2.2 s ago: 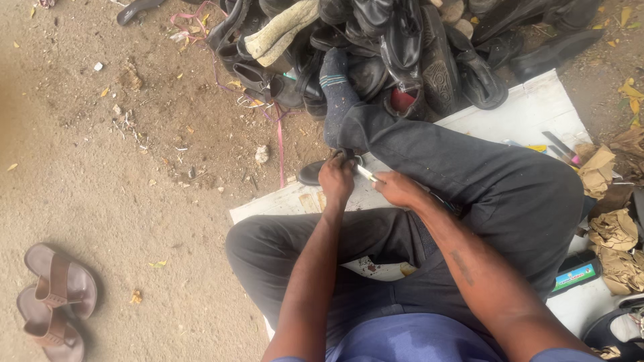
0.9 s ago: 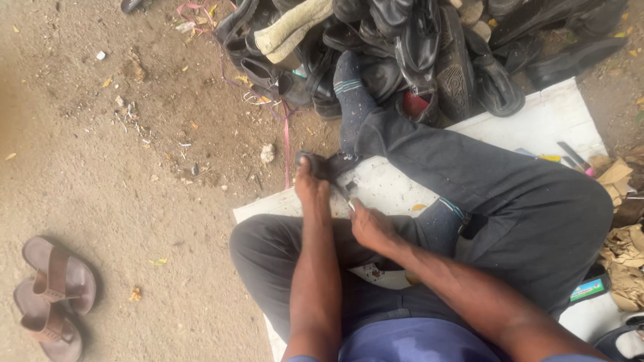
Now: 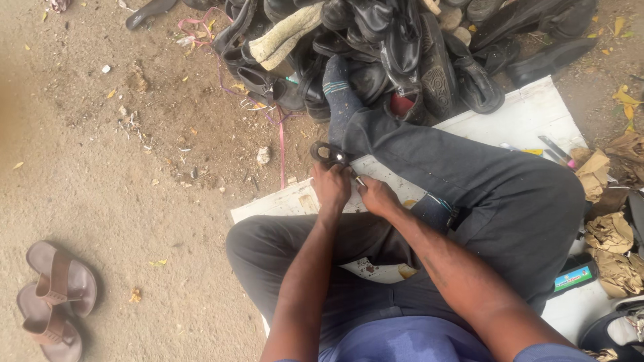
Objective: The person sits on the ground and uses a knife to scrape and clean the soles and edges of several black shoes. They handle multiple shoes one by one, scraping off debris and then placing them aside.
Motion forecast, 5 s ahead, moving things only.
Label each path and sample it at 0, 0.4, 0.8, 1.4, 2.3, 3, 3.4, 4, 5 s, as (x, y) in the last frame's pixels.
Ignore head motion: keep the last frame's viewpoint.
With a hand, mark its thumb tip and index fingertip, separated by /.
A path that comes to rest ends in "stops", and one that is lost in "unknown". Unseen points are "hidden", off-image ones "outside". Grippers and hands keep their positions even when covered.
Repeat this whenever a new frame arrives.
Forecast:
knife with yellow-trimmed handle: (358, 180) (359, 190) (361, 196) (359, 210) (347, 184) (356, 190) (336, 181) (369, 195) (356, 185)
small black shoe: (332, 161) (331, 157) (338, 156) (347, 165) (340, 169) stops
black leather shoe upper: hidden hidden hidden hidden (312, 170) (302, 179) (305, 178) (303, 183) (294, 154)
left hand: (349, 170)/(343, 168) (346, 167)/(341, 165) (350, 164)/(352, 167) (332, 161)/(341, 161) (327, 171)/(321, 169) (315, 179)/(304, 173) (319, 178)/(313, 176) (319, 186)/(308, 179) (311, 168)/(298, 155)
right hand: (359, 186)/(359, 182) (360, 197)/(364, 202) (361, 206)/(361, 209) (355, 219)/(359, 221) (354, 192)/(351, 178) (368, 195)/(358, 183) (343, 189)/(342, 183) (379, 203)/(368, 189) (365, 194)/(358, 184)

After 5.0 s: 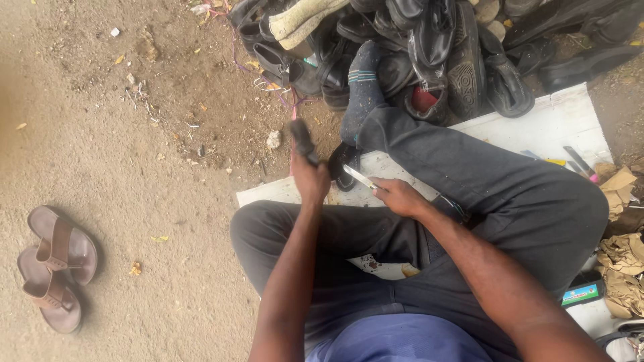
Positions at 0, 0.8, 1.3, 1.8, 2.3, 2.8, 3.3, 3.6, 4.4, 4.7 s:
knife with yellow-trimmed handle: (365, 181) (363, 185) (371, 161) (401, 143) (389, 149) (377, 162) (377, 166) (370, 167) (354, 167) (350, 161)
small black shoe: (345, 169) (345, 169) (343, 162) outside hidden hidden hidden hidden hidden hidden
small black strapped shoe: (331, 64) (331, 64) (331, 64) (331, 64) (318, 52) (315, 141) (314, 143) (319, 146) (309, 158) (313, 153)
left hand: (322, 160)/(309, 145) (492, 270)/(511, 229) (340, 165)/(343, 174) outside (308, 71)/(303, 77) (313, 162)/(303, 159) (317, 157)/(311, 149) (328, 151)/(329, 145) (330, 160)/(326, 141) (334, 158)/(327, 141)
right hand: (375, 191)/(367, 180) (374, 199)/(371, 185) (378, 177)/(378, 158) (408, 164)/(408, 144) (397, 168)/(397, 148) (385, 181)/(385, 160) (387, 187)/(386, 169) (377, 187)/(378, 167) (360, 178)/(359, 166) (358, 173)/(357, 161)

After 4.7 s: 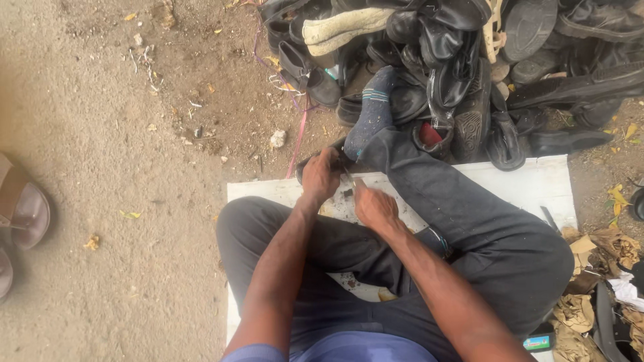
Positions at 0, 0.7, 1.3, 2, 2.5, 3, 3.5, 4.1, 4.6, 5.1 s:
knife with yellow-trimmed handle: (350, 179) (347, 184) (339, 199) (334, 196) (346, 204) (357, 204) (358, 220) (359, 210) (354, 210) (363, 216)
small black strapped shoe: (322, 163) (329, 159) (331, 162) (340, 156) (346, 161) (354, 159) (353, 169) (361, 177) stops
left hand: (336, 173)/(335, 155) (340, 169)/(328, 151) (339, 165)/(325, 151) (337, 155)/(320, 143) (339, 169)/(340, 172) (352, 176)/(348, 173) (359, 181)/(353, 175) (358, 172)/(355, 170) (358, 183)/(357, 168) (356, 195)/(352, 192)
right hand: (355, 193)/(357, 181) (352, 189)/(345, 188) (338, 210)/(335, 204) (333, 208)/(327, 214) (345, 209)/(335, 208) (356, 210)/(354, 212) (359, 228)/(358, 224) (356, 219)/(356, 218) (352, 220)/(346, 221) (363, 225)/(366, 234)

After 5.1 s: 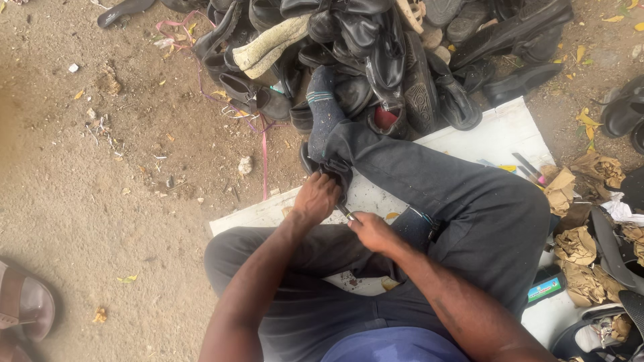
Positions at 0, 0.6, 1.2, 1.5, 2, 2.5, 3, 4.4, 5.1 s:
knife with yellow-trimmed handle: (347, 212) (348, 189) (336, 198) (344, 190) (337, 201) (327, 197) (315, 221) (348, 228) (329, 193)
small black strapped shoe: (328, 176) (305, 182) (295, 190) (301, 179) (306, 174) (303, 175) (305, 175) (328, 183) (321, 189)
left hand: (333, 195)/(330, 193) (326, 168)/(323, 167) (302, 168)/(302, 175) (323, 179)/(313, 174) (317, 180)/(317, 178) (312, 178)/(312, 177) (296, 171)/(297, 169) (330, 178)/(334, 185) (299, 194)/(290, 190)
right hand: (349, 221)/(355, 228) (353, 197)/(355, 197) (342, 212)/(345, 208) (348, 200)/(350, 194) (341, 209)/(345, 213) (328, 204)/(331, 205) (317, 226)/(319, 228) (348, 239)/(352, 241) (342, 216)/(342, 201)

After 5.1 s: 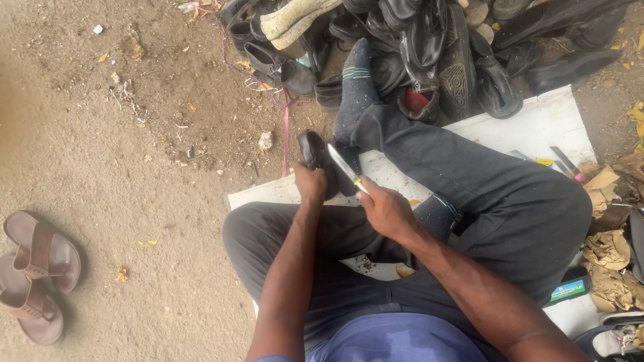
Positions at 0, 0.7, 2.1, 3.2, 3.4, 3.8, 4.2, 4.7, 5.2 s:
knife with yellow-trimmed handle: (349, 172) (352, 177) (346, 188) (373, 183) (373, 184) (369, 188) (372, 170) (391, 155) (405, 149)
small black strapped shoe: (340, 167) (342, 167) (339, 163) (355, 168) (355, 168) (355, 168) (345, 163) (329, 202) hidden
black leather shoe upper: (313, 151) (310, 149) (312, 159) (311, 116) (312, 123) hidden hidden hidden hidden
left hand: (317, 171)/(308, 166) (325, 166)/(296, 155) (326, 175)/(304, 167) (338, 137)/(321, 124) (328, 142)/(321, 131) (440, 182)/(441, 171) (341, 166)/(316, 162) (302, 195)/(299, 208) outside
right hand: (361, 196)/(362, 181) (356, 190)/(361, 187) (346, 192)/(349, 193) (379, 197)/(381, 193) (382, 200)/(385, 201) (377, 202)/(380, 199) (382, 188)/(384, 185) (399, 177)/(401, 160) (414, 173)/(416, 159)

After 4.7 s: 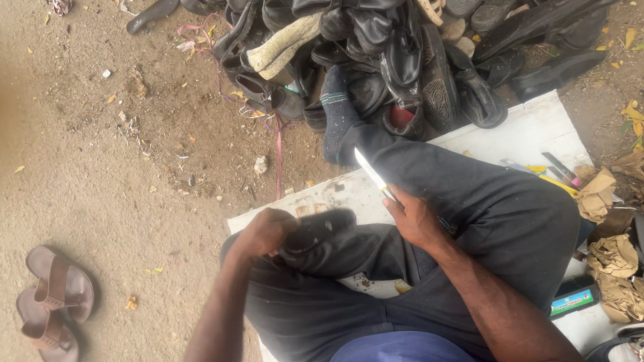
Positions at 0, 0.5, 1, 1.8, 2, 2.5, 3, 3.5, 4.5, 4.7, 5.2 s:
knife with yellow-trimmed handle: (377, 179) (391, 172) (384, 183) (372, 198) (400, 67) (379, 25) (358, 191) (325, 200) (340, 171) (339, 169) (332, 159)
black leather shoe: (404, 60) (404, 60) (402, 62) (302, 174) (290, 169) (290, 171) (284, 182) (292, 187) (278, 182) stops
glossy black leather shoe: (375, 27) (375, 27) (375, 27) (375, 27) (375, 27) (364, 37) (325, 158) (304, 178) (306, 177) stops
left hand: (292, 223)/(290, 236) outside (435, 32)/(406, 41) (294, 187)/(288, 178) (288, 182)/(289, 173) (282, 165)/(269, 172) (283, 191)/(266, 177) (292, 198)/(282, 186) (306, 206)/(309, 184) (305, 200)/(302, 182) (290, 185)/(291, 180)
right hand: (386, 201)/(388, 183) (401, 196)/(403, 181) (364, 223)/(365, 221) (370, 213)/(379, 207) (384, 94)/(394, 97) (380, 39)/(386, 35) (361, 187)/(360, 186) (330, 214)/(328, 194) (331, 193)/(341, 193) (330, 191)/(337, 191) (323, 183)/(333, 182)

